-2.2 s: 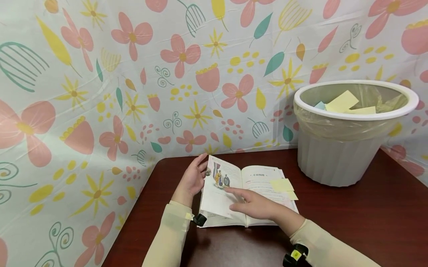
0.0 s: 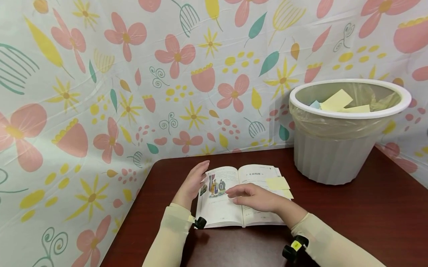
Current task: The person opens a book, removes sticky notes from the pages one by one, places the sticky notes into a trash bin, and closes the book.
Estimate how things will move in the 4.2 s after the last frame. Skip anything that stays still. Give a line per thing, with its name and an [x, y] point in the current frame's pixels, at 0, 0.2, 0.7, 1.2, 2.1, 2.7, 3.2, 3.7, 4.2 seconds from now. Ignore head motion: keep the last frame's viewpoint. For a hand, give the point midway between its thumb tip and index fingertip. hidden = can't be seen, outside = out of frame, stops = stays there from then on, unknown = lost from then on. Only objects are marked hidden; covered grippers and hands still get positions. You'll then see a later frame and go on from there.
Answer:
left hand: [216, 163] [219, 161] [240, 161] [268, 178] [278, 192] unknown
right hand: [237, 197] [243, 192] [264, 186] [275, 182] [284, 178] [288, 177] [293, 178] [292, 179] [289, 181]

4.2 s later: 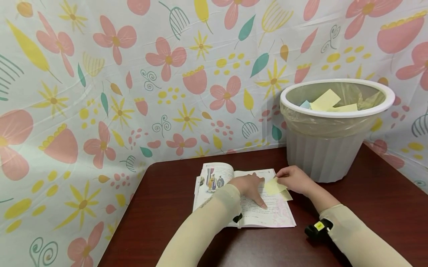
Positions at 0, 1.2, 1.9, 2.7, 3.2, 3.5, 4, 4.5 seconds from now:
yellow sticky note: [275, 186] [274, 189] [272, 193] [273, 195] [273, 196] [274, 195] [272, 187] [276, 162]
right hand: [282, 180] [283, 184] [282, 191] [283, 191] [282, 189] [281, 187] [278, 177] [280, 152]

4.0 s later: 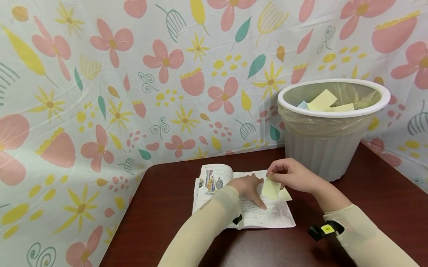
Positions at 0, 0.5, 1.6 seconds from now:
yellow sticky note: [271, 188] [274, 163] [312, 47]
right hand: [276, 177] [278, 152] [319, 36]

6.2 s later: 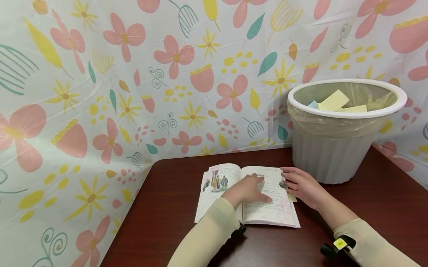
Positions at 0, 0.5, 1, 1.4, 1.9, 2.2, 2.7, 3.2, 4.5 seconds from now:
left hand: [276, 189] [275, 184] [266, 172] [247, 164] [230, 162] [218, 157] [207, 157] [204, 163] [215, 167]
right hand: [289, 170] [289, 159] [270, 155] [250, 162] [234, 184] [232, 192] [232, 203] [235, 209] [242, 195]

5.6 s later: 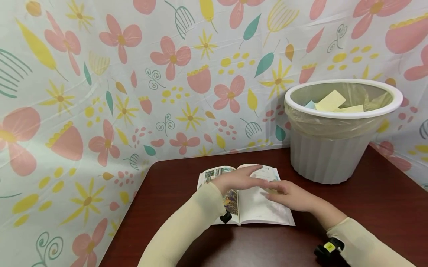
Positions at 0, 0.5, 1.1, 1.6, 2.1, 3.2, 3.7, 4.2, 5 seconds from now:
yellow sticky note: [281, 193] [281, 193] [281, 195] [282, 194] [281, 195] [280, 197] [279, 198] [279, 201] [281, 204]
left hand: [273, 174] [279, 191] [281, 195] unknown
right hand: [270, 191] [284, 186] [288, 189] [291, 190] [289, 190] [290, 194] [287, 194] [288, 198] [291, 199]

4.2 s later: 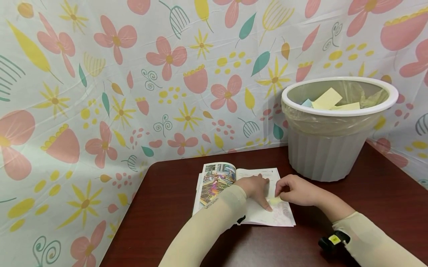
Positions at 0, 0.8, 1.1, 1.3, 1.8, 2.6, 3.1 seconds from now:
yellow sticky note: [276, 200] [277, 203] [280, 203] [283, 203] [284, 197] [301, 97] hidden
right hand: [286, 197] [290, 197] [289, 196] [289, 193] [288, 185] [307, 84] unknown

